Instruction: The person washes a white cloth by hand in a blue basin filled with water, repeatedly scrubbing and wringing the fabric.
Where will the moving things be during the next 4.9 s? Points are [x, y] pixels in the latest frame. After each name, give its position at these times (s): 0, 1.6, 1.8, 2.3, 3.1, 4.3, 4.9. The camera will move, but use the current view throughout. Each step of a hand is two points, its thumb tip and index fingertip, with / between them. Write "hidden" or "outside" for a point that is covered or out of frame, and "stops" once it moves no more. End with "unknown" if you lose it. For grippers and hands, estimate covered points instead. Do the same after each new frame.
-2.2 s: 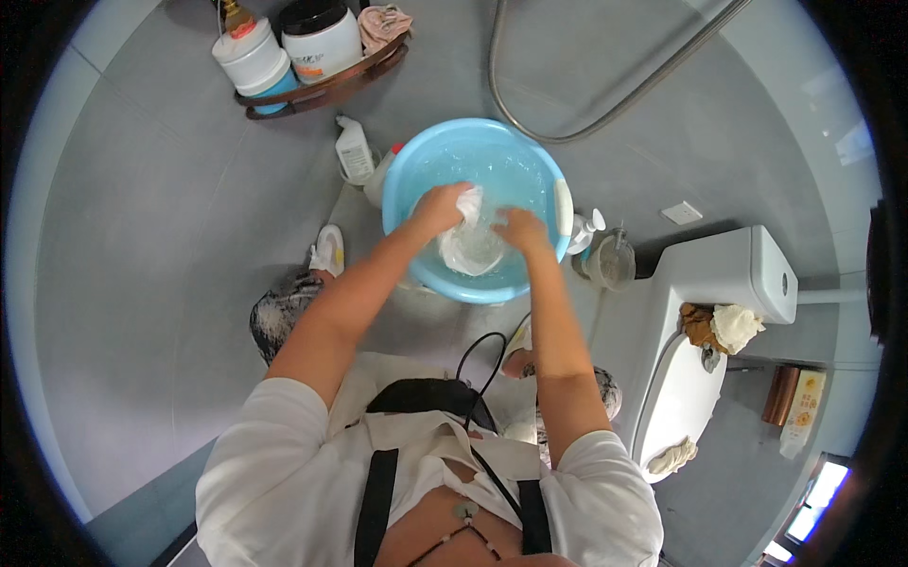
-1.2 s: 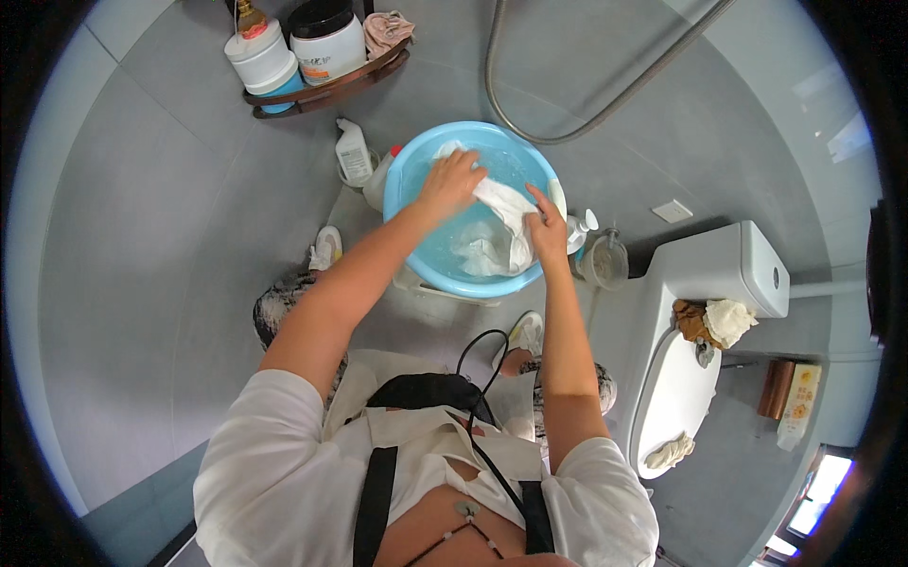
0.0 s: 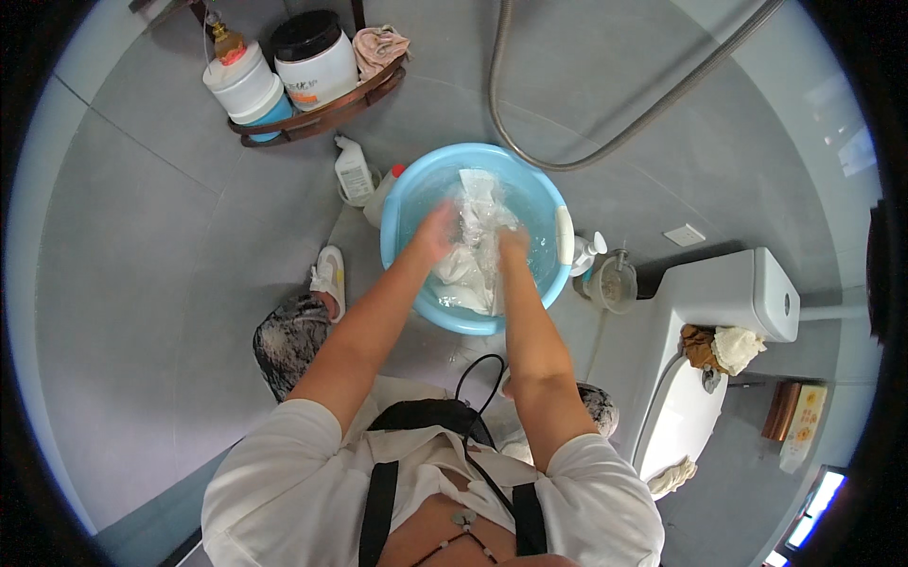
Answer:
left hand: [449, 201]/[458, 202] [445, 193]/[463, 199] [454, 192]/[477, 197] [473, 206]/[483, 212] [425, 198]/[430, 202] [452, 201]/[458, 200] [465, 226]/[459, 211]
right hand: [494, 226]/[511, 216] [499, 237]/[493, 212] [499, 245]/[494, 210] [484, 228]/[489, 223] [495, 253]/[498, 237] [517, 213]/[523, 214] [494, 234]/[504, 227]

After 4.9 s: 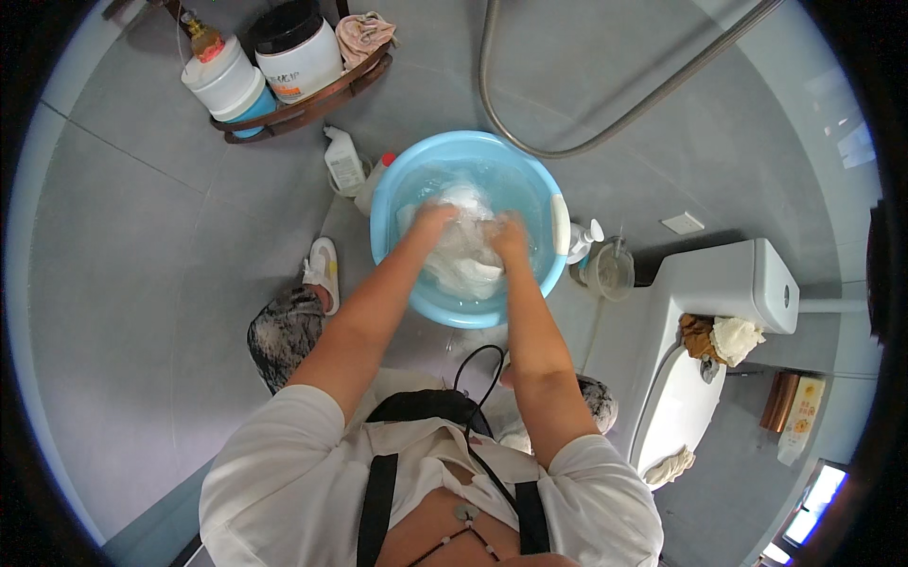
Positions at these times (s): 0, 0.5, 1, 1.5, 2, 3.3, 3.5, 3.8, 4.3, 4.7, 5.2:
white cloth: [464, 242] [466, 230] [457, 231] [461, 231] [452, 233] [465, 233] [464, 225] [463, 225] [463, 228] [479, 224] [465, 221]
left hand: [456, 214]/[450, 199] [443, 186]/[436, 177] [439, 199]/[437, 194] [443, 193]/[439, 178] [445, 178]/[471, 183] [461, 214]/[451, 203] [443, 184]/[439, 182] [424, 171]/[426, 168] [431, 193]/[435, 190] [457, 171]/[463, 172] [435, 205]/[441, 180]
right hand: [486, 221]/[496, 213] [491, 213]/[516, 195] [474, 241]/[505, 211] [486, 231]/[495, 216] [446, 251]/[447, 224] [490, 233]/[496, 190] [505, 233]/[513, 192] [508, 238]/[517, 207] [511, 216]/[522, 185] [526, 205]/[533, 176] [502, 231]/[500, 200]

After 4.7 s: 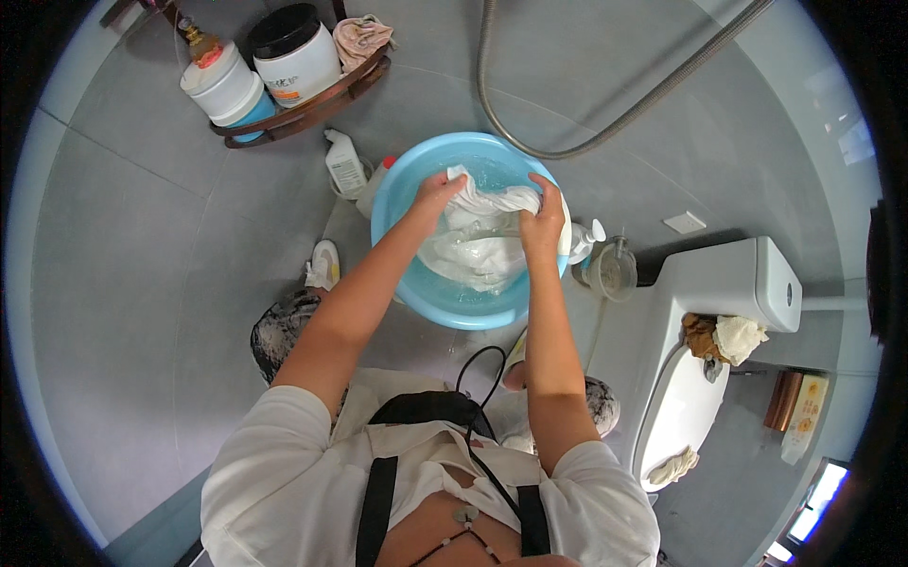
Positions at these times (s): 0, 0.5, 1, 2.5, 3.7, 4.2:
white cloth: [481, 227] [467, 223] [468, 240] [470, 240] [478, 228] [467, 223]
left hand: [459, 174]/[464, 174] [437, 207]/[443, 183] [442, 210]/[442, 205] [458, 217]/[451, 195] [470, 182]/[478, 189] [452, 209]/[439, 185]
right hand: [527, 207]/[535, 178] [504, 233]/[502, 202] [501, 234]/[505, 208] [486, 228]/[496, 201] [491, 195]/[498, 198] [481, 225]/[495, 192]

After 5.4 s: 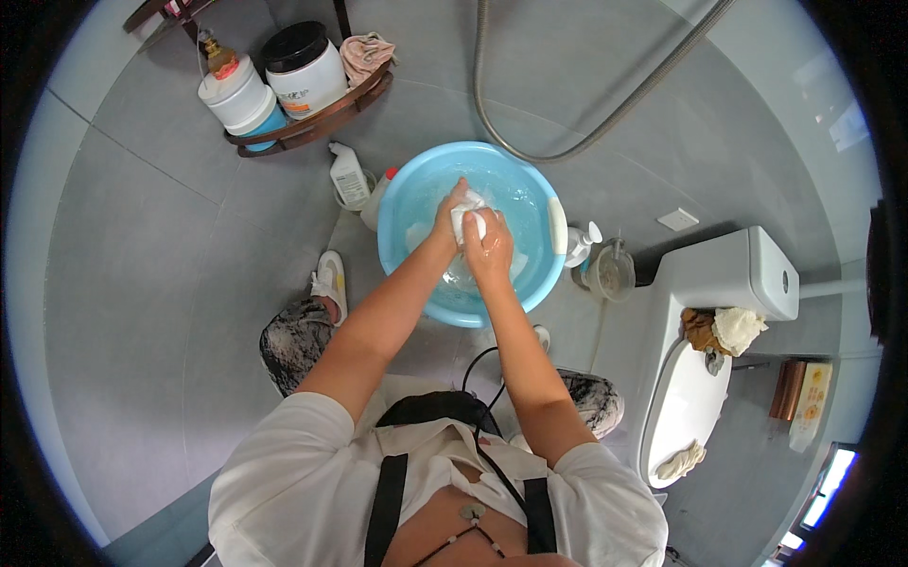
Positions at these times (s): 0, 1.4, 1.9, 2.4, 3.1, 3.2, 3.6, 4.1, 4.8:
white cloth: [468, 228] [462, 230] [477, 249] [464, 225] [472, 232] [467, 232] [471, 237] stops
left hand: [462, 180]/[479, 191] [447, 233]/[449, 213] [447, 203]/[451, 200] [445, 177]/[465, 182] [455, 202]/[454, 196] [453, 221]/[454, 198] [449, 239]/[453, 224] [447, 189]/[468, 194] [453, 186]/[471, 190]
right hand: [467, 218]/[474, 211] [475, 254]/[486, 219] [486, 226]/[482, 204] [454, 241]/[468, 217] [502, 217]/[512, 205] [489, 232]/[494, 208] [480, 251]/[485, 226] [471, 215]/[479, 194] [524, 215]/[511, 229]

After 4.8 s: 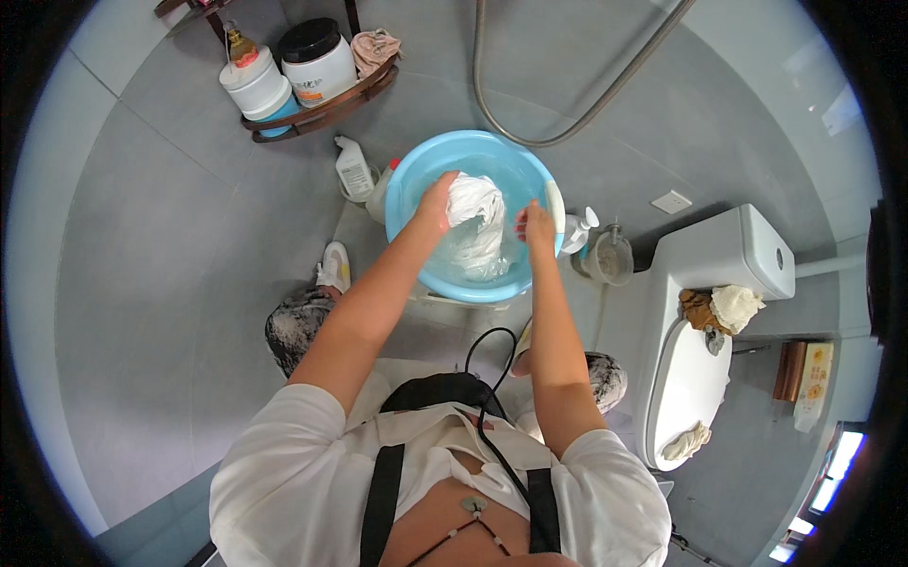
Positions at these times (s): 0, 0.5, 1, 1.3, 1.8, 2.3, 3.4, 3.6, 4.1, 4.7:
white cloth: [477, 220] [494, 225] [511, 191] [518, 194] [481, 205] [479, 225] [471, 224] [474, 227] [487, 190] [485, 203]
left hand: [456, 173]/[473, 177] [458, 220]/[462, 219] [469, 208]/[458, 160] [471, 197]/[467, 177] [447, 215]/[437, 193] [458, 228]/[454, 197] [465, 178]/[478, 185] [467, 179]/[473, 185] [446, 152]/[448, 138] [459, 191]/[464, 166]
right hand: [524, 199]/[513, 214] [518, 175]/[508, 178] [579, 143]/[535, 158] [586, 154]/[541, 159] [520, 198]/[527, 198] [492, 226]/[502, 208] [475, 197]/[482, 196] [495, 187]/[500, 190] [554, 158]/[554, 154] [517, 198]/[528, 161]

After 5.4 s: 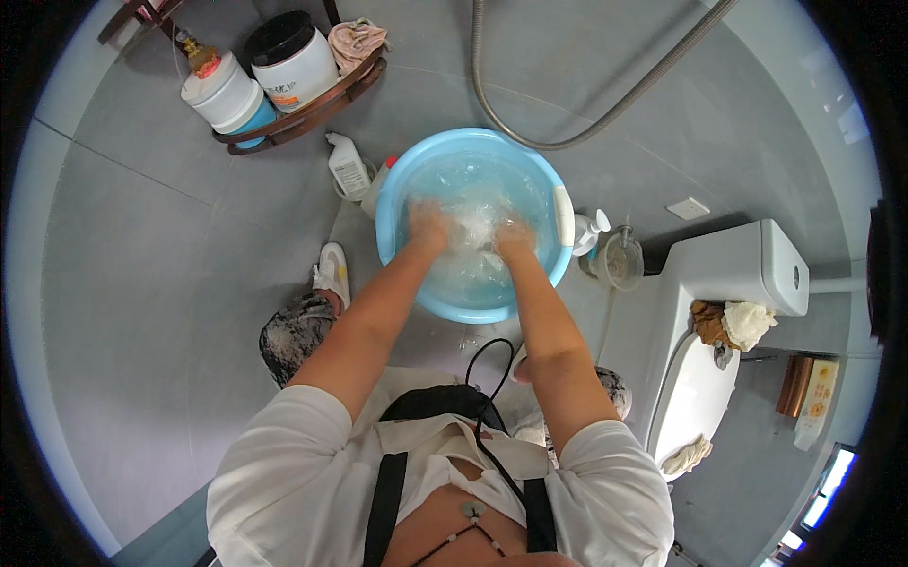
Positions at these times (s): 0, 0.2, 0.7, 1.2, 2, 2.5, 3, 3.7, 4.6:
white cloth: [474, 234] [480, 228] [464, 210] [478, 213] [470, 241] [477, 245] [477, 219] [479, 231] [470, 238]
left hand: [448, 232]/[443, 208] [457, 220]/[451, 205] [454, 171]/[475, 175] [468, 180]/[481, 187] [451, 236]/[452, 198] [461, 207]/[456, 191] [441, 174]/[459, 179] [471, 185]/[480, 191] [448, 229]/[448, 195]
right hand: [491, 244]/[501, 223] [507, 224]/[507, 207] [458, 225]/[483, 183] [475, 198]/[492, 190] [473, 252]/[487, 203] [480, 222]/[488, 214] [505, 185]/[510, 181] [505, 196]/[512, 194] [492, 246]/[501, 217]

